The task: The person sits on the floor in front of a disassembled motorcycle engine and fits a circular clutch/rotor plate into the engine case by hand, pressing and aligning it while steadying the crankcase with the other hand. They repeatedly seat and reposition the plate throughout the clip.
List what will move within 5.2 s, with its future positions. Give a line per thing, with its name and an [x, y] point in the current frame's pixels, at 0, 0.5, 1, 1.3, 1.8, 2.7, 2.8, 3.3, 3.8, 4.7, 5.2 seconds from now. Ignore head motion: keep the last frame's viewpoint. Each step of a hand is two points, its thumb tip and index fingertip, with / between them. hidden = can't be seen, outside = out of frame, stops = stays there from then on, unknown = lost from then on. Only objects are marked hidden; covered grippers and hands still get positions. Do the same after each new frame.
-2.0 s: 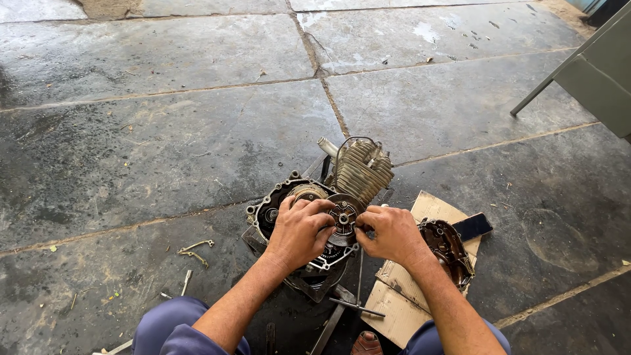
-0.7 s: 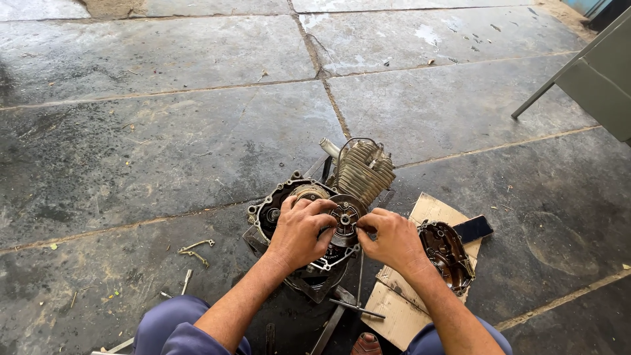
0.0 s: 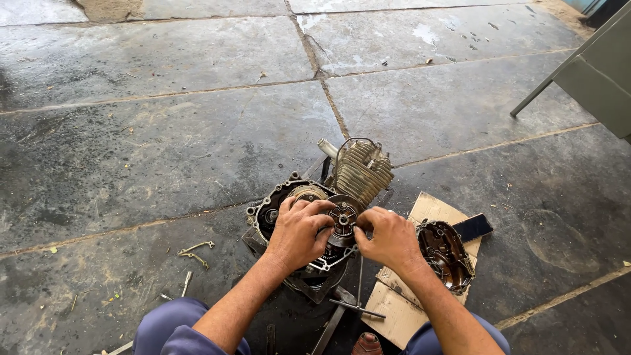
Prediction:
right hand: [357, 229]/[361, 225] [342, 208]/[348, 205] stops

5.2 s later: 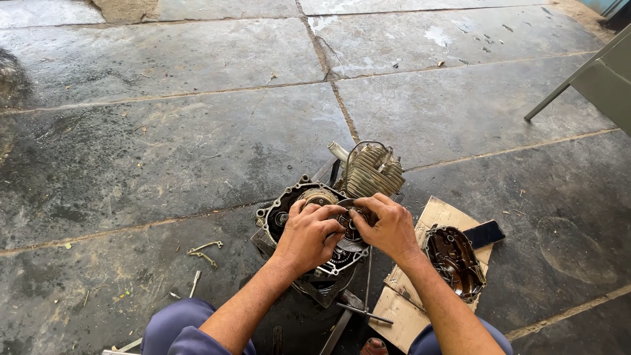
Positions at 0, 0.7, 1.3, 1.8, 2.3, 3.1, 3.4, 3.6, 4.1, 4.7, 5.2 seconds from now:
right hand: [353, 211]/[357, 205] [353, 210]/[357, 208] [352, 212]/[356, 206] [352, 210]/[356, 209] [350, 207]/[361, 212] [354, 210]/[358, 208] [355, 211]/[355, 205] [354, 210]/[356, 205] [365, 241]/[368, 232] [366, 236]/[370, 231] [368, 235]/[367, 230]

